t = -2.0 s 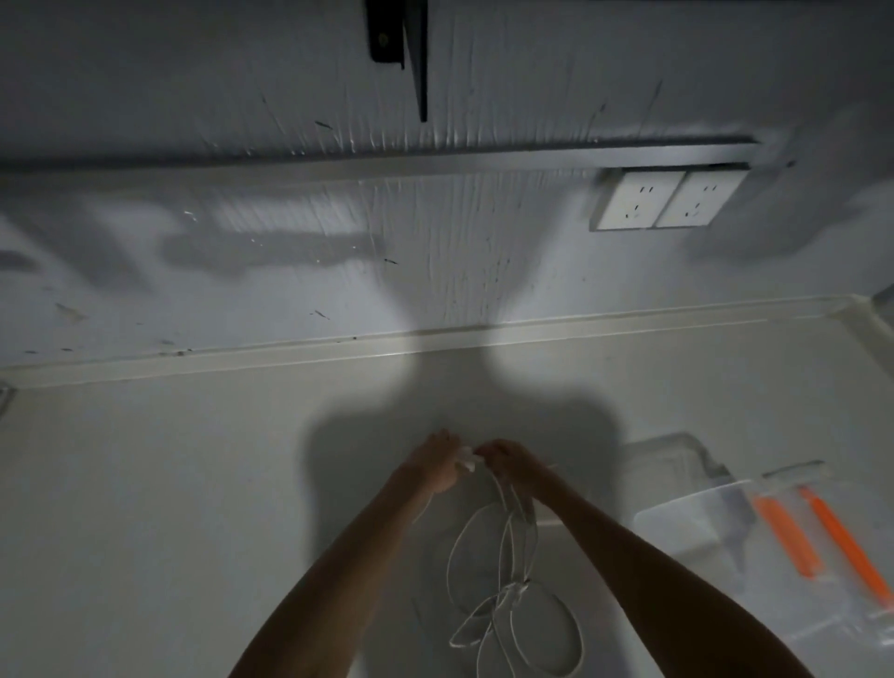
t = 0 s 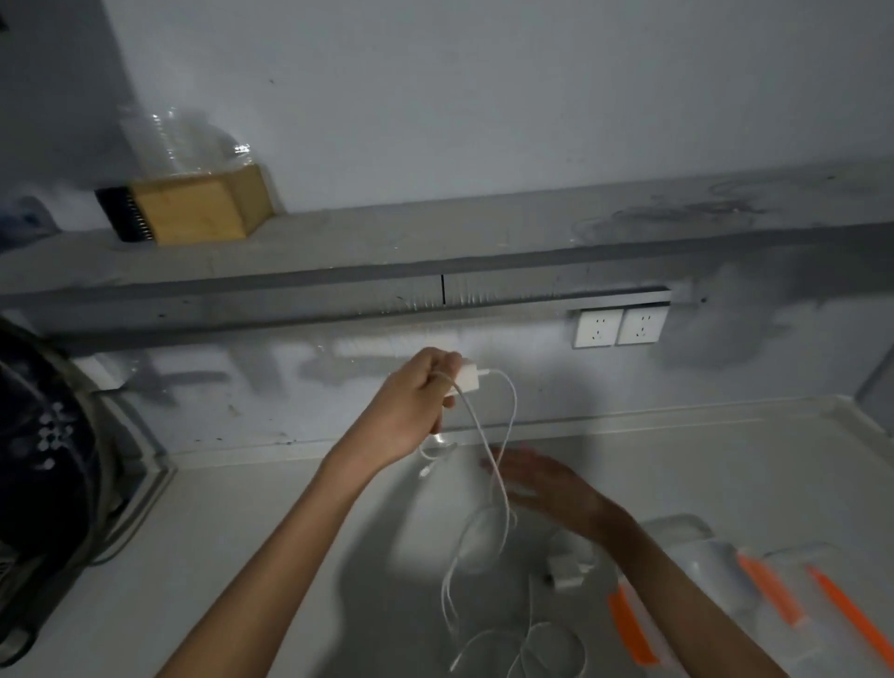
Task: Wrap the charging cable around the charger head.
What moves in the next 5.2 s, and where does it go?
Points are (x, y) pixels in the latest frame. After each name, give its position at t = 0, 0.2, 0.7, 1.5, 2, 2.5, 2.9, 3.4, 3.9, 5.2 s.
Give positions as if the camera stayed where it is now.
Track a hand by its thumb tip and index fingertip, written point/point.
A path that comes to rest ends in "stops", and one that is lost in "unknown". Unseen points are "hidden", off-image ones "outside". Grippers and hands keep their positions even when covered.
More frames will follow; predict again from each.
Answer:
white charger with cable: (462, 379) (461, 380) (441, 419) (493, 431) (706, 319) (871, 217) outside outside outside (845, 242)
left hand: (454, 354)/(463, 371) (459, 365)/(460, 369) (458, 400)/(460, 411) (493, 415)/(496, 429) (714, 321)/(713, 288) outside/(861, 197) outside/(878, 275) outside outside/(893, 226) (797, 255)/(805, 224)
right hand: (519, 446)/(490, 456) (492, 392)/(463, 388) (481, 392)/(460, 394) (522, 381)/(493, 373) (739, 246)/(715, 256) (876, 344)/(852, 352) outside outside outside outside

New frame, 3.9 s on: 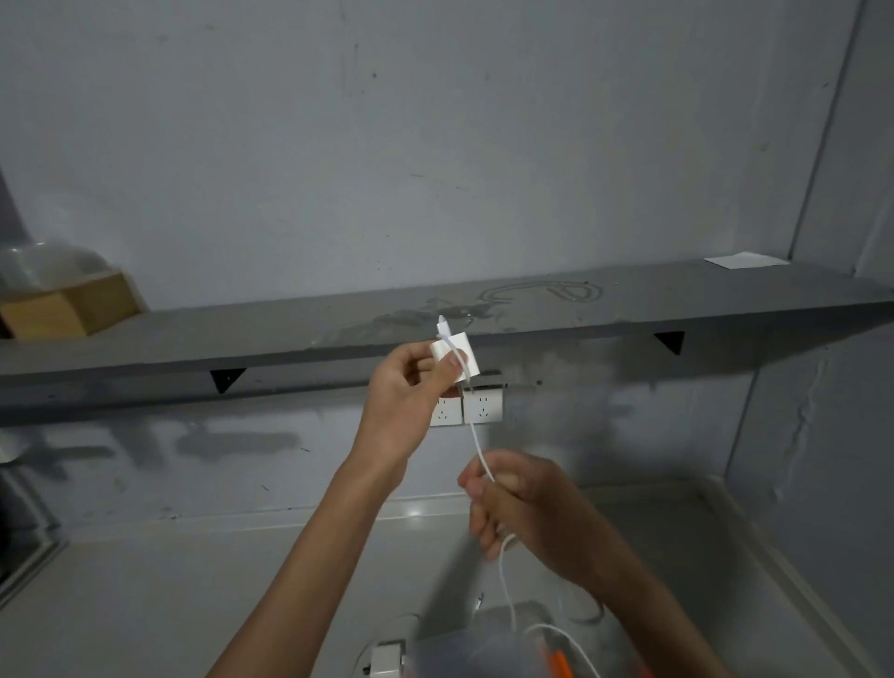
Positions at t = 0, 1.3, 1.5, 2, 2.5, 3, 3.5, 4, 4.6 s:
white charger with cable: (455, 356) (398, 359) (430, 409) (441, 392) (399, 413) (455, 424) (372, 364) (457, 432) (383, 388)
left hand: (457, 352)/(453, 345) (401, 365)/(403, 341) (426, 413)/(438, 394) (436, 390)/(443, 359) (401, 417)/(405, 395) (451, 434)/(462, 389) (377, 366)/(375, 348) (446, 449)/(455, 409) (387, 390)/(380, 373)
right hand: (469, 480)/(463, 493) (432, 462)/(419, 488) (444, 383)/(446, 389) (447, 375)/(452, 409) (429, 460)/(426, 486) (467, 389)/(461, 420) (413, 527)/(396, 520) (465, 359)/(463, 366) (427, 500)/(407, 493)

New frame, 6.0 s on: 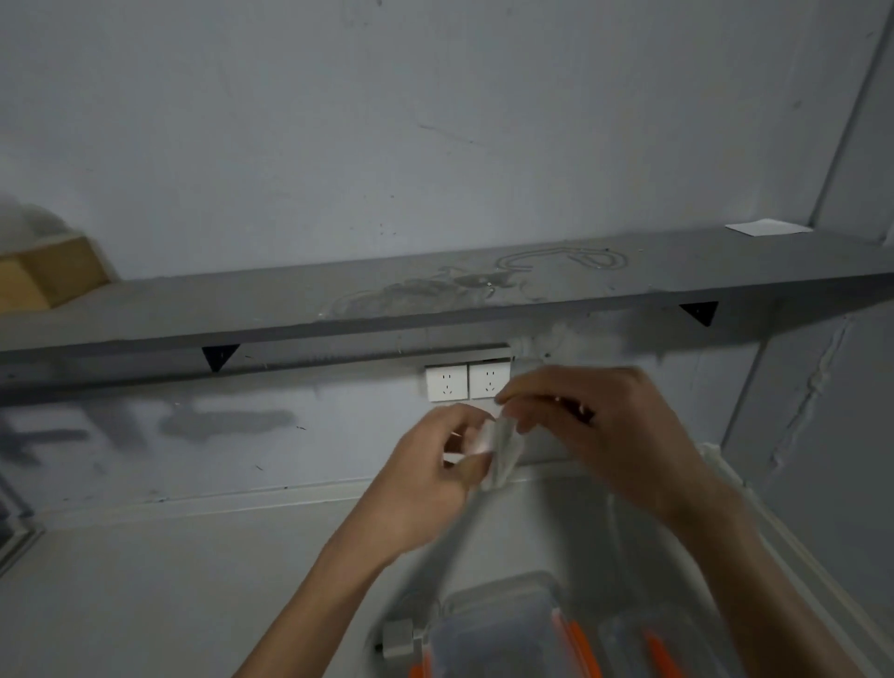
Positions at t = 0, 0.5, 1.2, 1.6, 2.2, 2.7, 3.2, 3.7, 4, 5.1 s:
white charger with cable: (496, 447) (454, 344) (417, 366) (485, 448) (482, 459) (419, 411) (471, 469) (467, 459) (475, 450) (483, 462)
left hand: (489, 452)/(498, 435) (447, 361)/(457, 345) (413, 372)/(414, 362) (473, 445)/(488, 426) (460, 453)/(484, 439) (405, 415)/(420, 404) (456, 478)/(475, 449) (441, 462)/(469, 469) (443, 417)/(487, 452) (467, 504)/(493, 455)
right hand: (513, 401)/(501, 399) (480, 434)/(458, 437) (488, 555)/(451, 527) (522, 360)/(518, 355) (503, 376)/(503, 384) (463, 511)/(439, 504) (498, 439)/(498, 441) (495, 415)/(474, 415) (500, 410)/(476, 415) (520, 433)/(493, 421)

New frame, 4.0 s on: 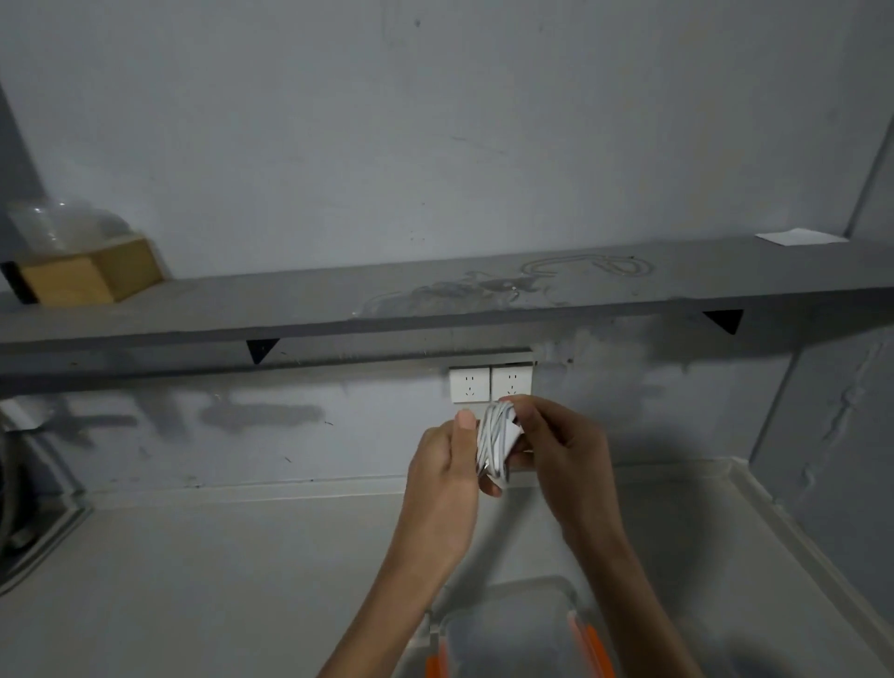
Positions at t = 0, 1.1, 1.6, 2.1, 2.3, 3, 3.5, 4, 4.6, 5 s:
white charger with cable: (497, 440) (505, 450) (525, 407) (505, 412) (503, 413) (458, 441) (462, 447) (470, 469) (450, 474) (440, 439)
left hand: (468, 407)/(508, 442) (488, 488)/(514, 444) (485, 411)/(497, 375) (457, 421)/(479, 360) (490, 434)/(488, 363) (432, 445)/(446, 391) (434, 445)/(453, 402) (443, 461)/(462, 422) (433, 465)/(457, 426) (416, 475)/(448, 412)
right hand: (522, 405)/(499, 408) (541, 425)/(515, 412) (566, 405)/(531, 388) (553, 412)/(506, 394) (550, 414)/(505, 402) (529, 422)/(508, 428) (502, 414)/(482, 413) (485, 422)/(472, 443) (478, 437)/(458, 472) (447, 444)/(423, 435)

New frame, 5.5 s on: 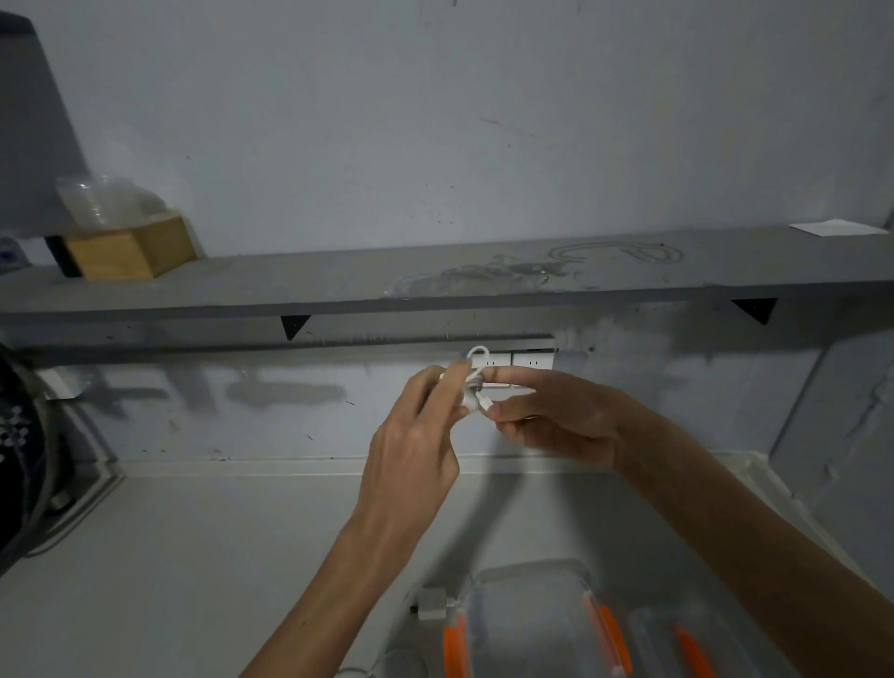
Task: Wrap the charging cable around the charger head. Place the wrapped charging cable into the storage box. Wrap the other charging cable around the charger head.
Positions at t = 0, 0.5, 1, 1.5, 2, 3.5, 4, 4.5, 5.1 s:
white charger with cable: (474, 387) (458, 389) (498, 391) (497, 407) (450, 429) hidden (498, 648) (498, 656) (498, 656)
left hand: (448, 420)/(472, 357) (441, 390)/(452, 366) (484, 399)/(481, 359) (487, 413)/(480, 367) (442, 433)/(432, 401) unknown
right hand: (486, 417)/(462, 388) (519, 412)/(516, 391) (552, 398)/(541, 394) (536, 413)/(521, 412) (496, 476)/(482, 476) unknown

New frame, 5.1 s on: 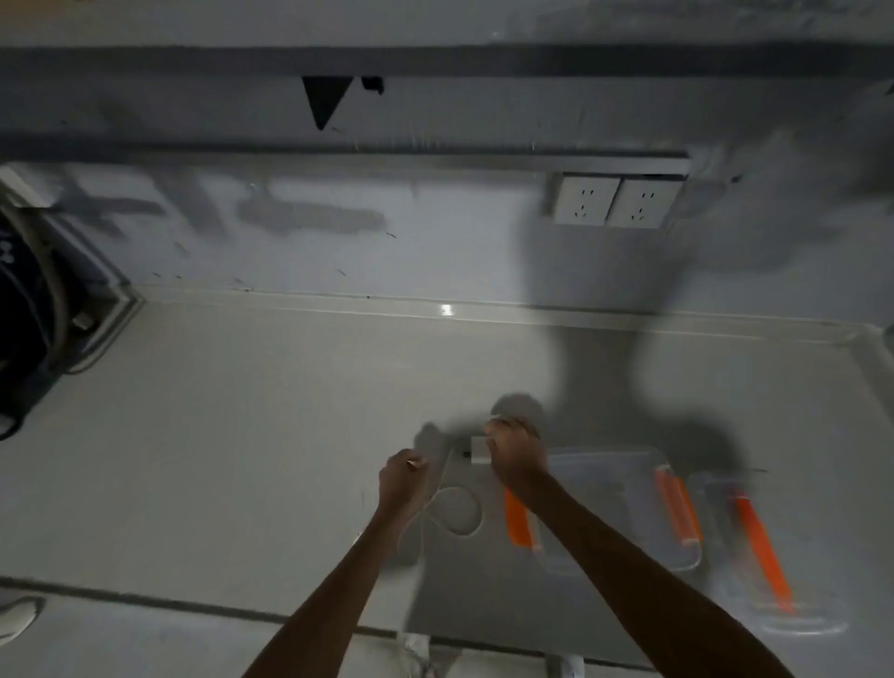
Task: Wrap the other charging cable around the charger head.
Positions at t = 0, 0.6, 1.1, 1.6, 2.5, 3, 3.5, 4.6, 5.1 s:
white charger with cable: (481, 450) (464, 460) (478, 289) (513, 91) (671, 133) (679, 30) (864, 246) (801, 215) (664, 44)
left hand: (423, 469)/(426, 470) (381, 504)/(377, 506) (464, 288)/(466, 300) (532, 70)/(529, 59) outside outside outside outside outside
right hand: (495, 442)/(490, 440) (439, 468)/(469, 457) (450, 320)/(486, 267) (592, 350)/(560, 362) (765, 132)/(724, 188) (816, 407)/(776, 364) outside outside (721, 301)/(670, 378)

